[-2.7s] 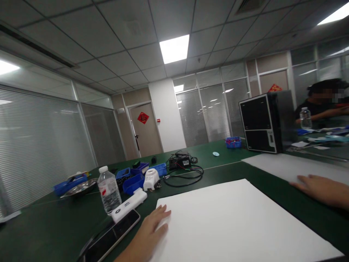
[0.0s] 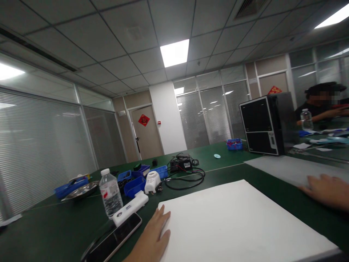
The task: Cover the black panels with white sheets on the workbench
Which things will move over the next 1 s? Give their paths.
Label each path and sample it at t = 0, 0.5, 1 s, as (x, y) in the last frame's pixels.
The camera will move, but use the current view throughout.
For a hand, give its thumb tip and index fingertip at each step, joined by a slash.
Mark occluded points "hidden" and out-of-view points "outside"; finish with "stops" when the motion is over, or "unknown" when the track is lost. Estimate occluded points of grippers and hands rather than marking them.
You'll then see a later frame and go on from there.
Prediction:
translucent white film sheet: (305, 173) (311, 174) (287, 172)
right hand: (298, 184)/(307, 184) (307, 187)/(319, 187) (296, 179)/(289, 177)

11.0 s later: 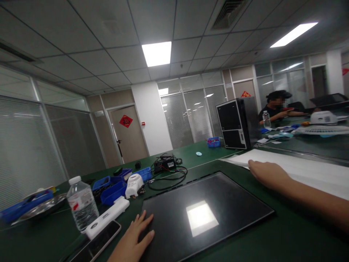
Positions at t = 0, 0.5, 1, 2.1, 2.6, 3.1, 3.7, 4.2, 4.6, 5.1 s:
translucent white film sheet: hidden (288, 172) (288, 172) (288, 172) (288, 172) (288, 172) (288, 172) (288, 167) (288, 164) (215, 208)
translucent white film sheet: (284, 166) (214, 207) (202, 214) (201, 212) (201, 213) (200, 215) (201, 213) (201, 213) (201, 213) hidden
left hand: (153, 230)/(153, 215) (144, 216)/(146, 211) (144, 221)/(150, 211) (141, 251)/(144, 218) (143, 242)/(142, 217) (134, 248)/(142, 217) (139, 243)/(142, 217) (140, 236)/(141, 218) (147, 228)/(145, 214) (143, 223)/(144, 210)
right hand: (252, 169)/(253, 170) (225, 245)/(207, 223) (217, 245)/(198, 233) (239, 180)/(241, 181) (234, 185)/(240, 189) stops

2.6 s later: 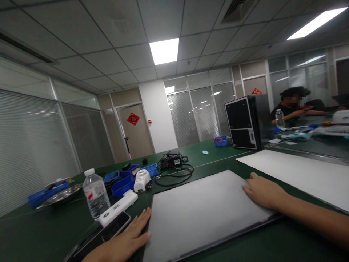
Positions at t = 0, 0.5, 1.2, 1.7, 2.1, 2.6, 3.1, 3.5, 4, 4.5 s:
translucent white film sheet: (304, 173) (304, 173) (304, 173) (305, 169) (305, 165) (224, 206) (211, 210) (205, 209) (211, 208) (211, 208)
opaque white sheet: hidden hidden hidden hidden hidden (315, 169) (315, 169) (315, 169) (297, 164) (283, 174)
left hand: (152, 233)/(150, 210) (144, 238)/(151, 210) (149, 233)/(150, 210) (149, 227)/(149, 211) (156, 220)/(153, 207) (152, 215)/(152, 204) (153, 215)/(152, 205) (153, 220)/(150, 205) stops

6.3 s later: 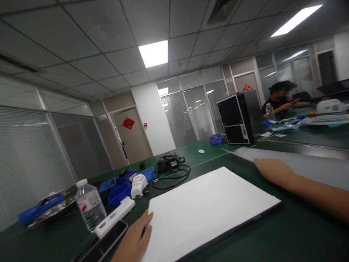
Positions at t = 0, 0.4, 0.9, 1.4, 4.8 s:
translucent white film sheet: (297, 164) (234, 187) (205, 206) (205, 208) (288, 163)
right hand: (259, 164)/(257, 168) (227, 202)/(217, 203) (221, 234)/(210, 229) (220, 218)/(207, 210) unknown

